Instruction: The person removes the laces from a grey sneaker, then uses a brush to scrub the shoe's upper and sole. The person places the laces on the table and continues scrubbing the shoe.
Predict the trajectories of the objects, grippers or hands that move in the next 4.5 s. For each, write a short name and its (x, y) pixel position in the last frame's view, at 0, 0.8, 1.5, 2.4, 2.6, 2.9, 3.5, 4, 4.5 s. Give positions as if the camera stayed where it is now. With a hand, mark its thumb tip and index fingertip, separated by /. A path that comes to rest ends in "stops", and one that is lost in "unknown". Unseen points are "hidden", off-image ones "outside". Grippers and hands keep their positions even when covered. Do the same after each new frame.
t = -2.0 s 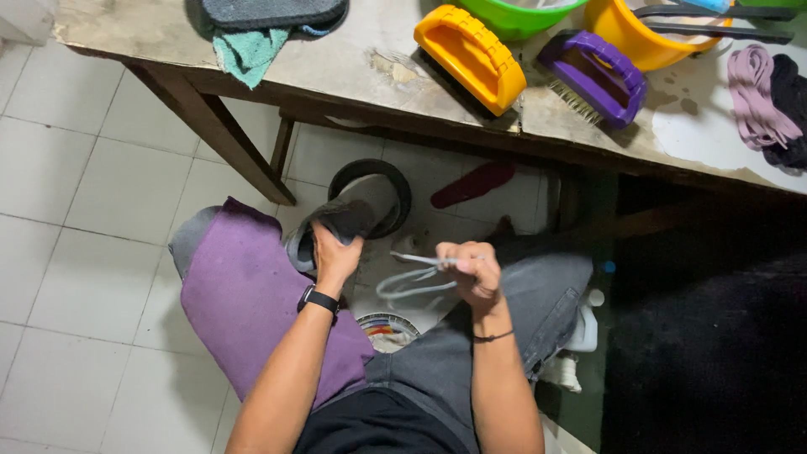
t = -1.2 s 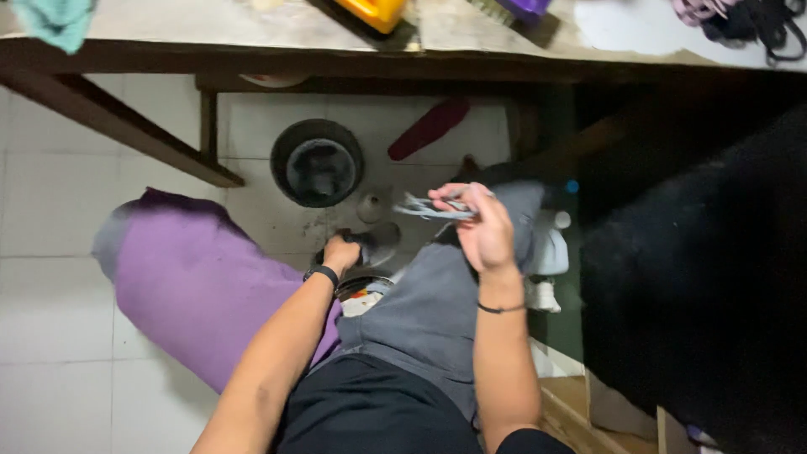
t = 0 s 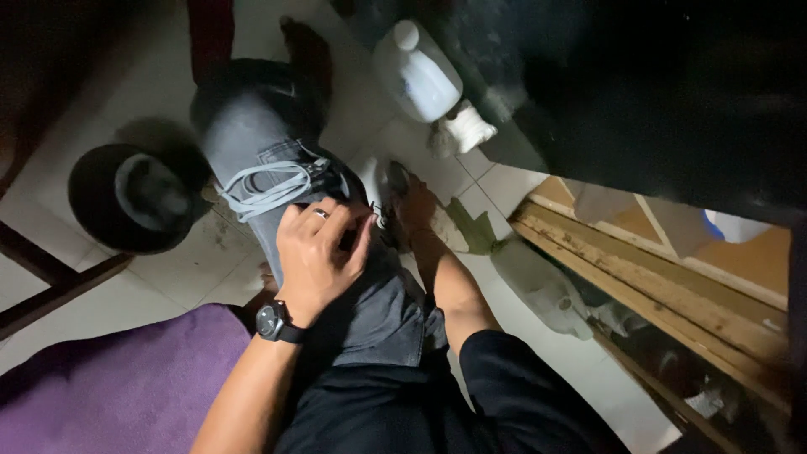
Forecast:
grey sneaker: (390, 202) (284, 280) outside outside (16, 310) (106, 253) (59, 292) (40, 316) (90, 281)
grey shoelace: (378, 216) (258, 313) outside (45, 343) (46, 304) (82, 314) (80, 303) (70, 299) (136, 264)
left hand: (369, 219)/(361, 224) (250, 390)/(272, 326) outside outside (26, 327)/(35, 290) (118, 293)/(117, 267) (50, 303)/(93, 279) outside/(63, 292) (141, 313)/(136, 288)
right hand: (392, 190)/(410, 179) (365, 303)/(410, 283) outside (77, 347)/(104, 321) (58, 343)/(68, 323) (53, 270)/(76, 284) (62, 294)/(82, 296) (49, 332)/(139, 285) (112, 227)/(122, 241)

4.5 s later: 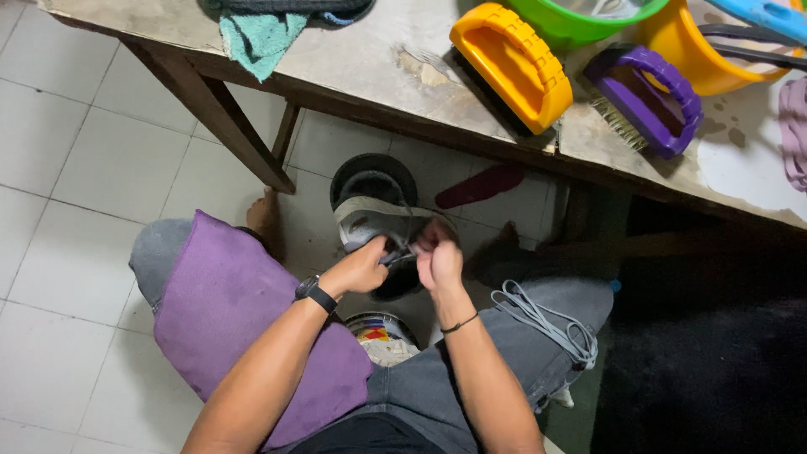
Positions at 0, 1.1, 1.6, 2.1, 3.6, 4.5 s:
grey sneaker: (388, 224) (377, 188) (389, 194) (394, 202) (388, 202) (383, 196)
grey shoelace: (403, 242) (372, 222) (396, 209) (406, 216) (399, 217) (382, 217)
left hand: (384, 267)/(389, 250) (344, 183)/(352, 185) (367, 204)/(366, 200) (396, 240)/(389, 207) (391, 215)/(376, 207) (373, 191)/(367, 193)
right hand: (436, 224)/(427, 232) (344, 293)/(354, 294) (386, 233)/(397, 224) (425, 218)/(418, 221) (397, 235)/(408, 228) (354, 289)/(360, 271)

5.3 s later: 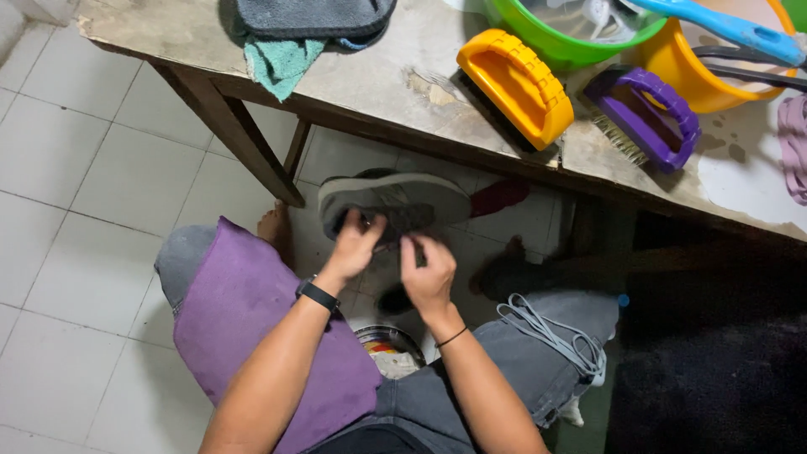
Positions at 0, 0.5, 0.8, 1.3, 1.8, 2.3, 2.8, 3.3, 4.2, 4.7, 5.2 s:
grey sneaker: (391, 206) (396, 220) (394, 214) (395, 221) (395, 221) (397, 230) (397, 232) (380, 230) (396, 221) (386, 218) (376, 213)
grey shoelace: (401, 221) (402, 239) (405, 228) (408, 241) (407, 243) (411, 253) (406, 251) (407, 255) (404, 228) (379, 242) (369, 248)
left hand: (381, 216)/(375, 210) (409, 242)/(401, 234) (397, 226)/(381, 216) (393, 245)/(386, 231) (396, 246)/(393, 234) (390, 251)/(383, 245) (388, 262)/(387, 239) (371, 263)/(378, 239) (386, 225)/(383, 219) (355, 202)/(357, 202) (350, 196)/(360, 193)
right hand: (406, 239)/(408, 237) (409, 244)/(414, 244) (405, 243)/(406, 237) (420, 248)/(420, 247) (417, 234)/(417, 236) (422, 236)/(416, 243) (409, 235)/(419, 266) (421, 274)/(429, 249) (394, 247)/(408, 235) (358, 305)/(387, 298) (337, 331)/(356, 338)

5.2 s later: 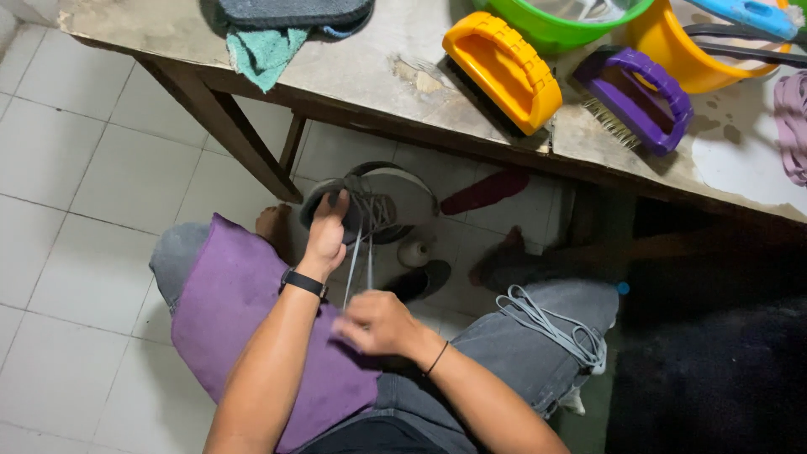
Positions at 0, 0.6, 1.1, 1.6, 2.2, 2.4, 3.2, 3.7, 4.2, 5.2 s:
grey sneaker: (372, 204) (386, 209) (382, 209) (379, 217) (382, 208) (380, 205) (358, 178) (351, 176) (385, 203) (374, 214)
grey shoelace: (366, 240) (395, 221) (401, 231) (414, 239) (403, 224) (396, 221) (358, 226) (367, 215) (398, 223) (420, 250)
left hand: (346, 188)/(355, 185) (386, 213)/(381, 205) (383, 239)/(374, 215) (375, 258)/(380, 229) (387, 227)/(371, 203) (380, 207)/(370, 210) (335, 173)/(336, 172) (332, 177)/(323, 170) (392, 236)/(385, 219) (371, 260)/(377, 223)
right hand: (334, 323)/(353, 329) (390, 230)/(402, 224) (430, 223)/(423, 256) (475, 201)/(475, 228) (421, 227)/(428, 226) (382, 239)/(390, 232) (335, 320)/(352, 317) (365, 318)/(365, 291) (402, 217)/(413, 221) (479, 210)/(484, 244)

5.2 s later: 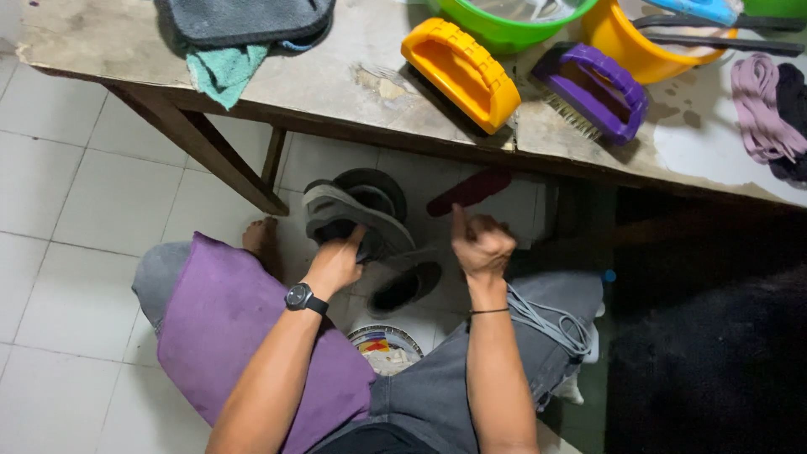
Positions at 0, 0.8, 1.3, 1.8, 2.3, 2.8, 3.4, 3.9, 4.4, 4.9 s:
grey sneaker: (357, 221) (362, 212) (350, 209) (337, 204) (334, 205) (367, 216) (368, 218) (364, 218) (344, 217) (337, 215)
grey shoelace: (403, 252) (380, 222) (357, 235) (347, 244) (359, 257) (375, 231) (377, 237) (386, 236) (427, 240) (412, 263)
left hand: (358, 267)/(361, 229) (374, 224)/(358, 214) (343, 204)/(335, 191) (321, 192)/(319, 196) (322, 197)/(323, 191) (371, 220)/(360, 215) (368, 221)/(358, 215) (365, 223)/(349, 212) (339, 218)/(323, 209) (331, 218)/(316, 213)
right hand: (458, 208)/(466, 241) (381, 228)/(386, 227) (343, 283)/(355, 272) (329, 347)/(343, 333) (350, 326)/(373, 326) (377, 237)/(380, 235) (367, 258)/(375, 264) (388, 242)/(394, 249) (510, 233)/(506, 245) (450, 236)/(463, 227)

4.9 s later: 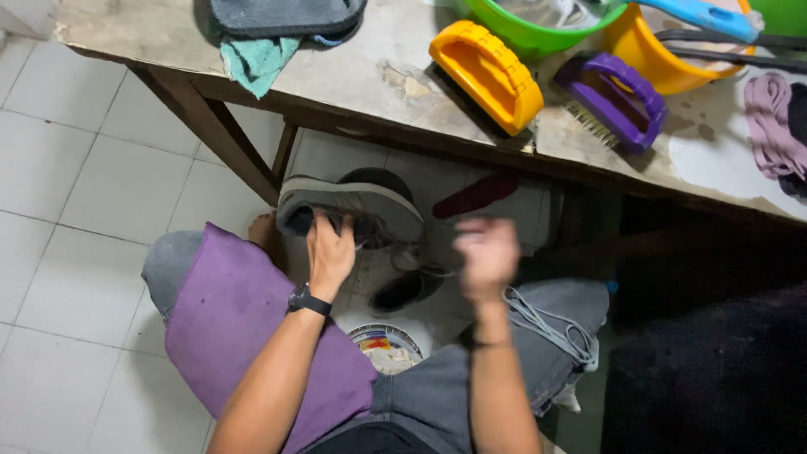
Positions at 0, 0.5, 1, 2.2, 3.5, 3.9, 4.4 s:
grey sneaker: (352, 211) (363, 216) (363, 217) (402, 278) (407, 263) (431, 251) (431, 258)
grey shoelace: (554, 328) (554, 328) (554, 328) (550, 323) (721, 136) stops
grey shoelace: (422, 262) (399, 245) (393, 240) (514, 312) (699, 147) (706, 148) (706, 148)
left hand: (346, 213)/(331, 207) (365, 220)/(348, 213) (346, 204)/(337, 205) (387, 262)/(376, 264) (394, 254)/(389, 249) (404, 266)/(403, 246) (419, 306)/(392, 251)
right hand: (463, 236)/(476, 228) (396, 246)/(399, 258) (404, 250)/(408, 244) (529, 319)/(574, 305) outside/(783, 111) (485, 271)/(517, 255) (450, 251)/(446, 265)

